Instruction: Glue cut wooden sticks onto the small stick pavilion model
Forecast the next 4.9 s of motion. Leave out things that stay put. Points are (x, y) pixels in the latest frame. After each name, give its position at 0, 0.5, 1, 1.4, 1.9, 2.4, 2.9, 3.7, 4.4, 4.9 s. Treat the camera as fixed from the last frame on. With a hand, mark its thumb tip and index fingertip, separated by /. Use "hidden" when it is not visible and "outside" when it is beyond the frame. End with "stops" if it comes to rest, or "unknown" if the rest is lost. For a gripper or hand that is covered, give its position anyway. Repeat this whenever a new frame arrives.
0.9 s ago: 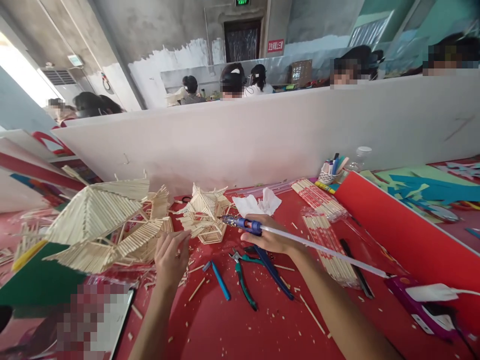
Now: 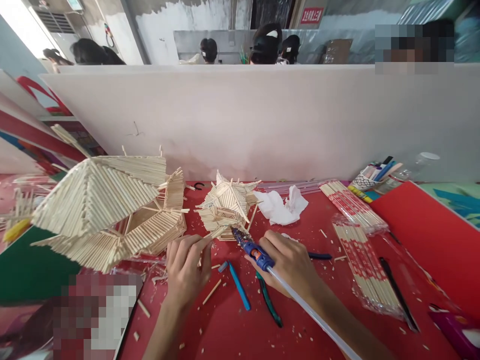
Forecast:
blue hot glue gun: (254, 250) (255, 252) (258, 248) (257, 248) (259, 246) (265, 244) (255, 252) (257, 251) (258, 248) (260, 246)
short cut wooden stick: (216, 233) (215, 233) (215, 234) (215, 233) (216, 233) (216, 233) (215, 234) (216, 234) (222, 239) (224, 239)
right hand: (255, 251)/(263, 259) (261, 249)/(266, 260) (250, 250)/(261, 256) (249, 251)/(261, 256) (250, 248)/(264, 256) (255, 248)/(269, 257) (245, 255)/(261, 263) (248, 252)/(264, 263) stops

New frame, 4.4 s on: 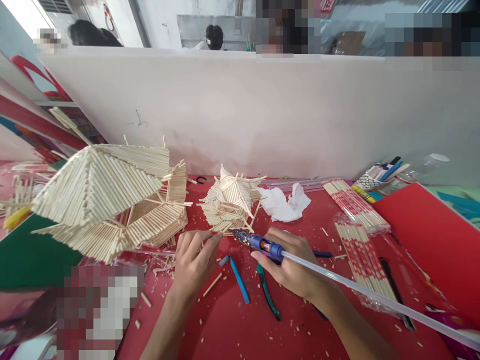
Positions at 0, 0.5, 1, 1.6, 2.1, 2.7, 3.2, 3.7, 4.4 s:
right hand: (253, 248)/(267, 258) (254, 246)/(268, 255) (257, 243)/(270, 253) (258, 240)/(273, 250) (257, 240)/(272, 250) (256, 242)/(270, 252) (256, 242)/(270, 253) (257, 240)/(270, 251) (254, 244)/(268, 254)

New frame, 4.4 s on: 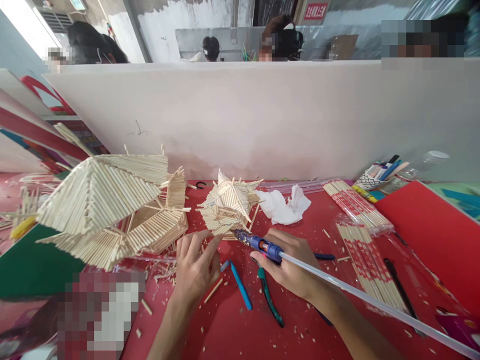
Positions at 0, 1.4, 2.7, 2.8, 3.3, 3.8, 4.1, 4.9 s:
blue hot glue gun: (261, 245) (264, 240) (266, 240) (266, 240) (289, 243) (310, 227) (302, 228) (303, 237)
short cut wooden stick: (214, 291) (214, 291) (214, 291) (214, 291) (214, 291) (223, 287) (219, 280) (242, 263)
left hand: (208, 246)/(221, 237) (211, 241)/(219, 236) (212, 241)/(222, 235) (212, 241)/(222, 235) (207, 241)/(215, 234) (217, 270)/(221, 278) (213, 287)/(214, 286) (235, 266)/(238, 264)
right hand: (252, 248)/(267, 258) (256, 242)/(270, 252) (257, 242)/(273, 253) (257, 242)/(273, 253) (286, 254)/(283, 255) (307, 239)/(315, 241) (304, 241)/(311, 245) (284, 261)/(276, 252)

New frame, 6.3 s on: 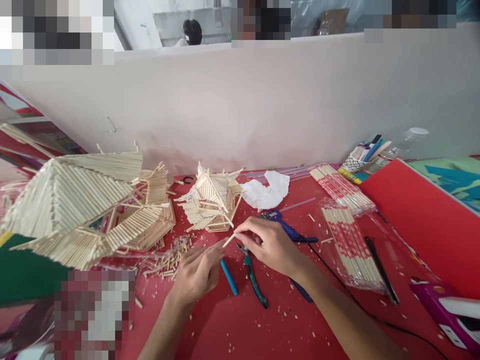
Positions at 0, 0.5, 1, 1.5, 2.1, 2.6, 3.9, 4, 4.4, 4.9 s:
short cut wooden stick: (229, 240) (211, 231) (210, 225) stops
left hand: (215, 253)/(224, 250) (201, 241)/(206, 241) (201, 237)/(206, 237) (199, 236)/(207, 233) (198, 236)/(205, 233) (196, 237)/(205, 230) (192, 237)/(198, 233) (193, 236)/(199, 235) (192, 237)/(200, 234) (190, 239)/(203, 230)
right hand: (237, 235)/(236, 238) (235, 242)/(226, 237) (223, 259)/(215, 227) (221, 260)/(213, 225) (220, 260)/(212, 227) (219, 260)/(212, 226) (219, 256)/(211, 222) stops

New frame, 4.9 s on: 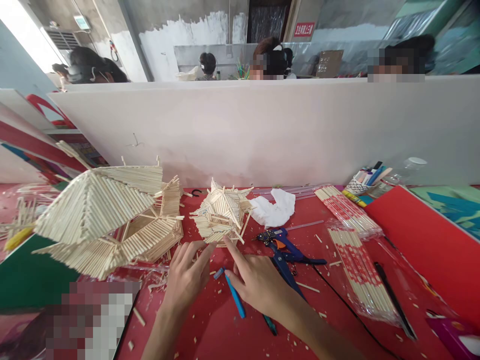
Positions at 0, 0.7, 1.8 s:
left hand: (202, 253)/(215, 244) (196, 252)/(204, 246) (214, 280)/(222, 279)
right hand: (230, 271)/(223, 237) (236, 273)/(228, 261) (271, 267)/(265, 259)

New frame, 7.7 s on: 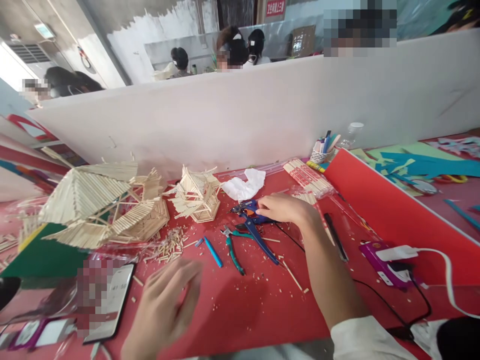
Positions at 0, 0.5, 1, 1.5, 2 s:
light blue pen: (213, 252) (214, 254) (218, 242) (216, 211) (205, 209)
right hand: (258, 211)/(266, 217) (234, 232)/(235, 233) (220, 239)/(210, 243) (206, 217)/(201, 217) (199, 213)/(194, 212)

